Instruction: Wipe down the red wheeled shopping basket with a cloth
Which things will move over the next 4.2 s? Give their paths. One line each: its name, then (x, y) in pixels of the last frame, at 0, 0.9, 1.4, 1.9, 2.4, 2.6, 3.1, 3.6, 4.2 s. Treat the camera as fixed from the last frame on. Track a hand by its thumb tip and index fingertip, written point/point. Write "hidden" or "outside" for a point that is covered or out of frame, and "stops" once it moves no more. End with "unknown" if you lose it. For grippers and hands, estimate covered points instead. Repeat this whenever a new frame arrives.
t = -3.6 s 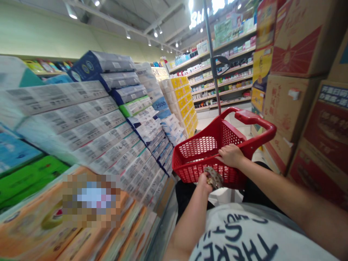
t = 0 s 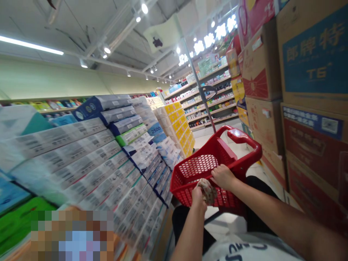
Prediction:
crumpled beige patterned cloth: hidden (208, 180) (207, 179) (206, 176) (213, 175) (222, 171) (221, 171) (225, 170) (218, 175)
right hand: (212, 178)/(215, 176) (218, 186)/(213, 178) (222, 171)/(229, 169) (222, 152)/(223, 149) (221, 160)/(222, 154) (221, 160)/(221, 153) (224, 157)/(220, 152) (224, 158)/(220, 152) (225, 159)/(222, 154)

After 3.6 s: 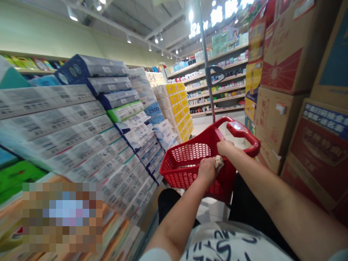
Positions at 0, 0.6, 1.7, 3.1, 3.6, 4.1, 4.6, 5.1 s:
crumpled beige patterned cloth: (219, 163) (211, 167) (211, 168) (206, 171) (210, 170) (202, 172) (207, 172) (210, 171)
left hand: (217, 167)/(216, 161) (211, 170)/(209, 166) (212, 169)/(210, 166) (205, 170)/(204, 168) (210, 168)/(209, 167) (202, 170)/(202, 170) (205, 170)/(204, 170) (208, 170)/(208, 168)

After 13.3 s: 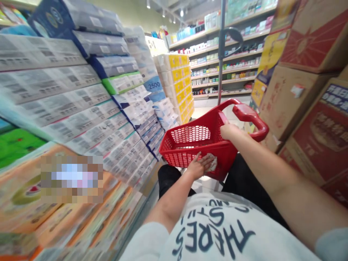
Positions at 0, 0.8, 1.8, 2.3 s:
crumpled beige patterned cloth: (210, 162) (202, 162) (206, 164) (209, 164)
left hand: (208, 167)/(214, 164) (200, 163)/(202, 156) (200, 164)/(203, 157) (204, 165)/(207, 159)

